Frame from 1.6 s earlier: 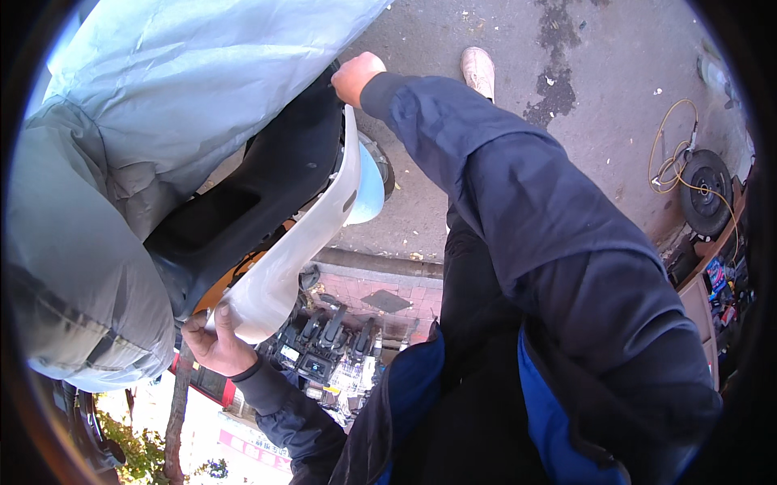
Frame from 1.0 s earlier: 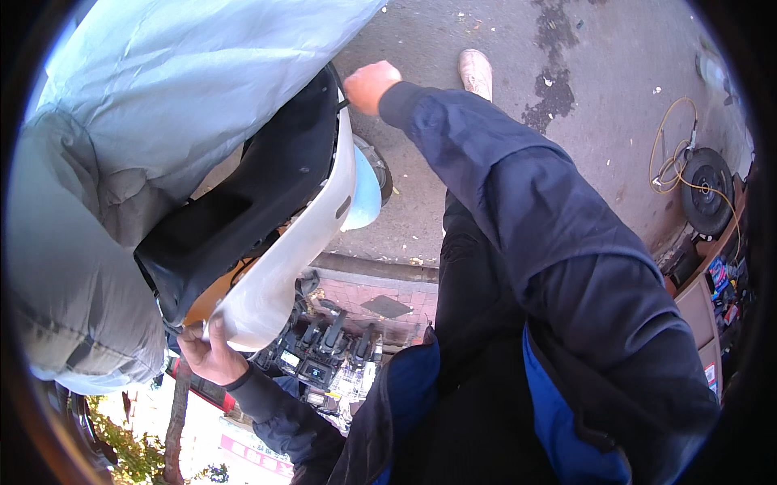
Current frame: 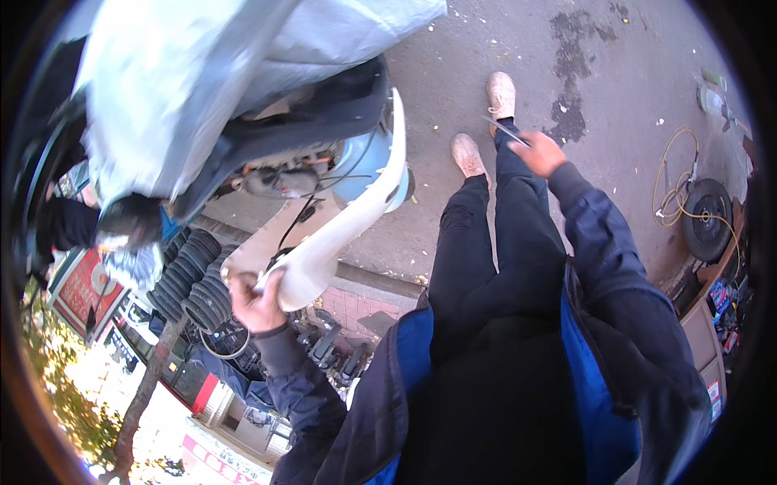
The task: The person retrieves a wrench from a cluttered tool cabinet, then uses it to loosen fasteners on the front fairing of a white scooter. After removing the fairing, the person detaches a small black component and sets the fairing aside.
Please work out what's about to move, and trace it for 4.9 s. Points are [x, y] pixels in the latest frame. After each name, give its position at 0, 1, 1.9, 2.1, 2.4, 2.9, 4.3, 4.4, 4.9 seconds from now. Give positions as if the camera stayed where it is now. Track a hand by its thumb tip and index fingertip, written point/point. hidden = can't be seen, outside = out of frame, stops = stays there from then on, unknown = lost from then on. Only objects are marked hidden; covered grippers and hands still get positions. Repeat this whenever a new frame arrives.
white scooter front fairing: [325, 240] [292, 287] [318, 278] [321, 275] [323, 274] [337, 261] [317, 265] stops
bent metal wrench: [506, 131] [316, 241] [328, 237] [341, 241] [350, 249] [374, 240] [434, 242] stops
colored wire bundle with connectors: hidden [285, 192] [285, 192] [285, 192] [285, 192] [285, 192] [305, 169] [305, 170] [283, 187]
left hand: [279, 270]/[259, 286] [335, 258]/[312, 262] [290, 274]/[304, 261] [299, 283]/[307, 267] [311, 297]/[309, 272] [319, 300]/[316, 276] [304, 298]/[300, 274] stops
right hand: [513, 147]/[517, 143] [339, 268]/[344, 252] [343, 266]/[354, 275] [354, 274]/[362, 282] [362, 283]/[368, 289] [376, 254]/[379, 237] [321, 186]/[332, 170] [326, 186]/[339, 172] [301, 191]/[304, 182]

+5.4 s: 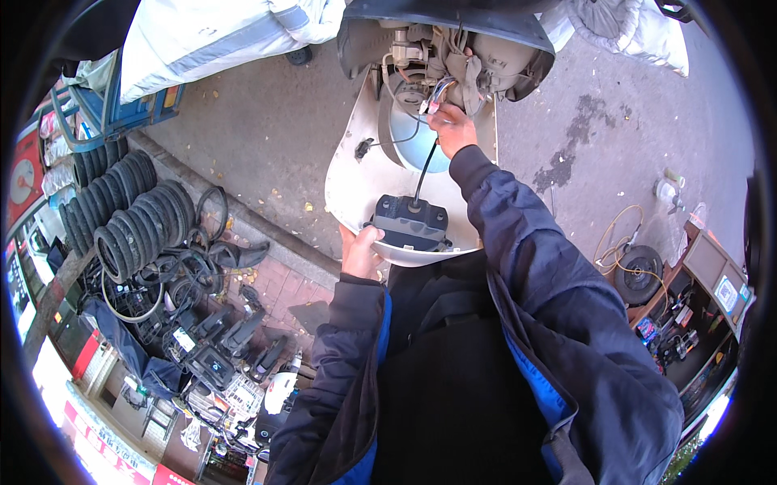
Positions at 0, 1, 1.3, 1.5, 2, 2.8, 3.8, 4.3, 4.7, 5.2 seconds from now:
colored wire bundle with connectors: [437, 96] [444, 102] [445, 102] [447, 101] [450, 103] [455, 103] [459, 104] [452, 102] [462, 106] [447, 100]
right hand: [429, 117]/[435, 109] [445, 120]/[433, 122] [451, 123]/[439, 126] [453, 128]/[441, 131] [460, 128]/[448, 134] [467, 134]/[457, 139] [476, 133]/[466, 137] [469, 121]/[465, 131] [474, 136]/[466, 148] [468, 163]/[468, 136]

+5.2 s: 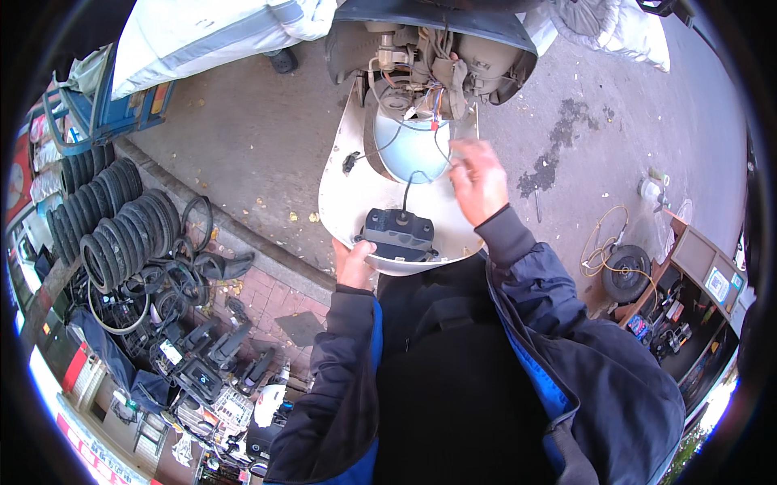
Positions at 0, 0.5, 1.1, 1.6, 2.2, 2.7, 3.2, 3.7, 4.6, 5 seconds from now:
white scooter front fairing: [396, 204] [383, 203] [387, 204] [389, 209] [404, 212] [404, 211] [404, 212] [403, 221] [398, 317] [389, 337]
left hand: [370, 247]/[348, 219] [379, 245]/[355, 220] [390, 243]/[364, 217] [393, 252]/[362, 224] [384, 256]/[358, 231] [382, 258]/[358, 230] [382, 259]/[358, 233] [376, 275]/[353, 245] [377, 380]/[362, 349] [385, 398]/[364, 368]
right hand: [454, 166]/[453, 140] [414, 120]/[404, 117] [416, 128]/[407, 125] [395, 184]/[388, 184] [444, 134]/[438, 131] [451, 134]/[441, 134] [460, 141]/[451, 145] [480, 171]/[485, 150] [465, 302]/[457, 292] [465, 311]/[455, 297]

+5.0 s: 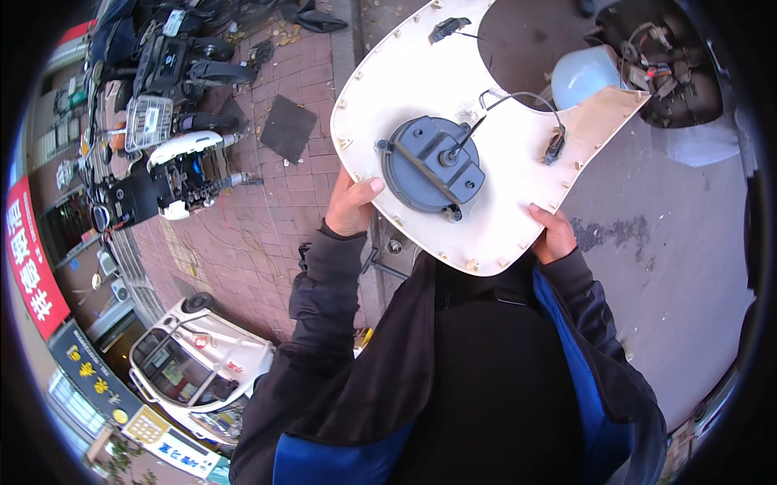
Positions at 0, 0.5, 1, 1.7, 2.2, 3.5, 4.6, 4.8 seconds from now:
white scooter front fairing: [455, 139] [450, 160] [439, 176] [460, 161] [464, 153] [421, 227] [407, 204] [394, 215]
left hand: [379, 187]/[381, 143] [405, 264]/[381, 196] [390, 295]/[363, 223] [387, 228]/[375, 183] [390, 212]/[380, 171] [395, 312]/[368, 248] [405, 289]/[370, 244] [407, 296]/[366, 259]
right hand: [533, 207]/[524, 192] [532, 215]/[528, 187] [528, 229]/[524, 198] [525, 204]/[513, 185] [529, 198]/[517, 181] [417, 250]/[368, 228] [441, 232]/[377, 206] [435, 250]/[358, 237]

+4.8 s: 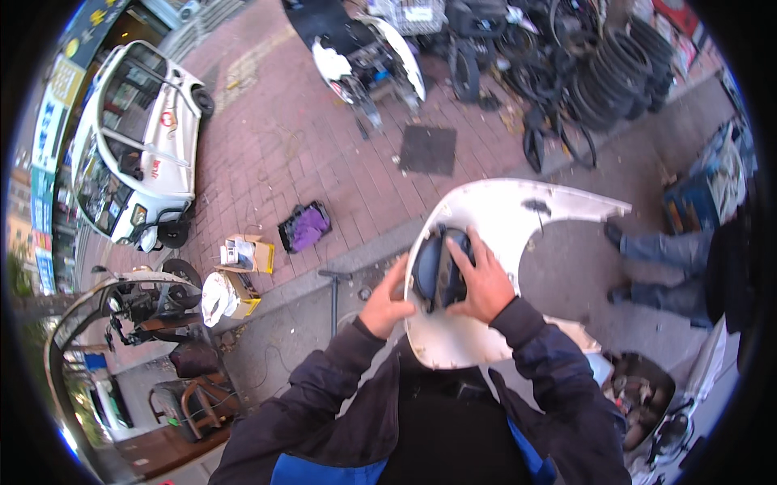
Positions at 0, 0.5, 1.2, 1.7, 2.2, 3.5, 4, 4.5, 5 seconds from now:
white scooter front fairing: [480, 261] [403, 229] [339, 67] [340, 19] [342, 21] [340, 29] stops
left hand: [412, 308]/[411, 256] [331, 291]/[333, 239] [287, 122]/[298, 109] [294, 58]/[306, 55] [309, 58]/[321, 56] [316, 60]/[322, 66] [316, 58]/[321, 64] [324, 58]/[330, 61] [326, 61]/[332, 65]
right hand: [454, 309]/[451, 239] [379, 280]/[350, 219] [333, 114]/[305, 81] [325, 48]/[308, 30] [330, 47]/[329, 25] [333, 53]/[345, 29] [334, 54]/[346, 28] [339, 53]/[348, 26] [341, 52]/[349, 27]

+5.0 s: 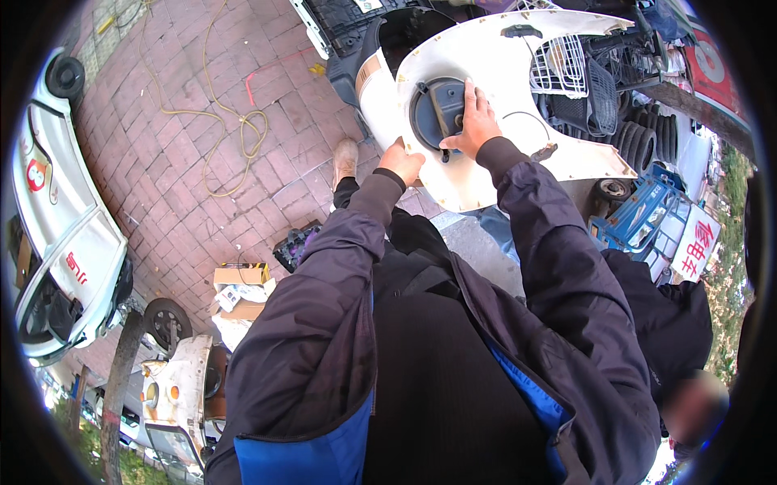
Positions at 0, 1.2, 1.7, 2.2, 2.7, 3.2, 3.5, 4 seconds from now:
white scooter front fairing: [476, 107] [479, 117] [487, 114] [496, 105] stops
left hand: [420, 155]/[413, 140] [418, 157]/[415, 147] [403, 165]/[378, 146] [257, 207]/[246, 200] [239, 228]/[231, 218] [126, 208]/[127, 198] [78, 182]/[79, 174] [105, 196]/[105, 194]
right hand: [446, 142]/[470, 79] [446, 143]/[469, 81] [498, 153]/[532, 113] [495, 195]/[503, 186] [420, 197]/[423, 191] [213, 118]/[188, 91] [142, 66]/[127, 59] outside

